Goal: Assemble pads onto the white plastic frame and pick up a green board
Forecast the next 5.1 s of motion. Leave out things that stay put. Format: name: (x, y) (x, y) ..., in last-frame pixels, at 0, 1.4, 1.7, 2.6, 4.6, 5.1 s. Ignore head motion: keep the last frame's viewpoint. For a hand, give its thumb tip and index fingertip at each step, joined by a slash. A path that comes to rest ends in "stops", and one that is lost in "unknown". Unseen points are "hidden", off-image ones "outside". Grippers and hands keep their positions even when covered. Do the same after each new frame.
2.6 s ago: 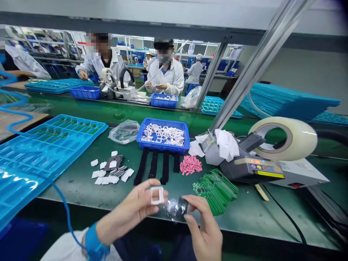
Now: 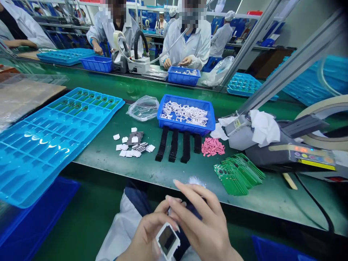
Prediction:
white plastic frame: (167, 241) (243, 256) outside (246, 251) (215, 245) (194, 225)
small dark glass screen: (167, 239) (242, 254) outside (246, 250) hidden hidden
white square pad: hidden (260, 259) outside outside (218, 246) (194, 225)
left hand: (163, 247)/(175, 230) (238, 252)/(249, 256) outside (243, 247)/(246, 239) (214, 254)/(211, 229) (188, 223)/(191, 214)
right hand: (181, 207)/(171, 199) (273, 258)/(239, 235) outside outside (219, 256)/(217, 252) (215, 171)/(214, 170)

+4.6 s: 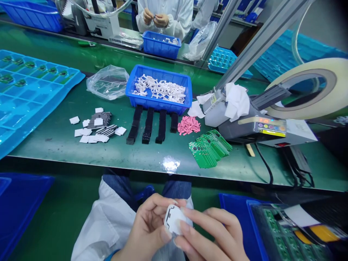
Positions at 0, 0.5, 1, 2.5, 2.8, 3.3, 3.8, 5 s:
white plastic frame: (175, 220) (160, 202) (156, 207) (170, 210) (173, 218) (207, 224) (272, 249) (234, 217)
white square pad: (177, 220) (160, 202) (156, 207) (170, 210) (173, 218) (206, 222) hidden hidden
left hand: (171, 230)/(172, 206) (153, 202)/(159, 191) (147, 205)/(156, 195) (163, 211)/(168, 197) (165, 224)/(168, 201) (201, 240)/(209, 224) (273, 245)/(272, 245) (224, 203)/(240, 206)
right hand: (178, 229)/(177, 225) (187, 147)/(187, 146) (189, 133)/(187, 138) (175, 226)/(170, 228) (177, 226)/(182, 210) (216, 233)/(218, 220) outside unknown

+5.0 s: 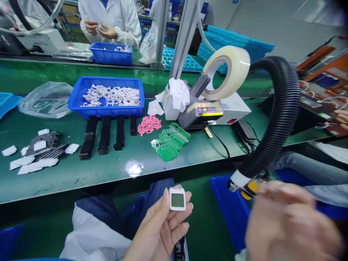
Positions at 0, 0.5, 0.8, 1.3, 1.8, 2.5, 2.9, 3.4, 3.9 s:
white plastic frame: (177, 199) (156, 197) (155, 197) (156, 196) (155, 202) (141, 209) (123, 207) (114, 212) (124, 221)
small dark glass screen: (177, 200) (156, 198) (156, 198) (156, 197) (155, 204) hidden hidden hidden hidden
white square pad: hidden hidden hidden hidden hidden (140, 208) (123, 207) (114, 212) hidden
small pink strip: hidden hidden hidden hidden hidden (140, 215) (125, 214) (117, 219) hidden
green circuit board: hidden hidden hidden hidden hidden hidden (163, 152) (151, 157) (124, 214)
left hand: (171, 189)/(180, 188) (147, 188)/(162, 188) (149, 188)/(160, 188) (150, 187)/(161, 187) (150, 194)/(162, 191) (136, 202)/(150, 195) (122, 200)/(129, 189) (114, 209)/(123, 194) (127, 224)/(131, 201)

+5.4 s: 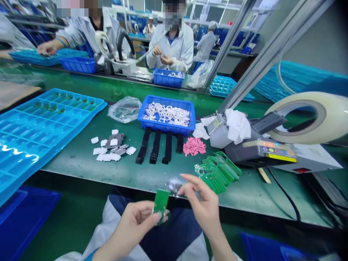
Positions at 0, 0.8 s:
green circuit board: (160, 206) (140, 85)
left hand: (164, 209)/(166, 207) (133, 76)/(133, 76)
right hand: (184, 184)/(179, 176) (190, 165)/(188, 165)

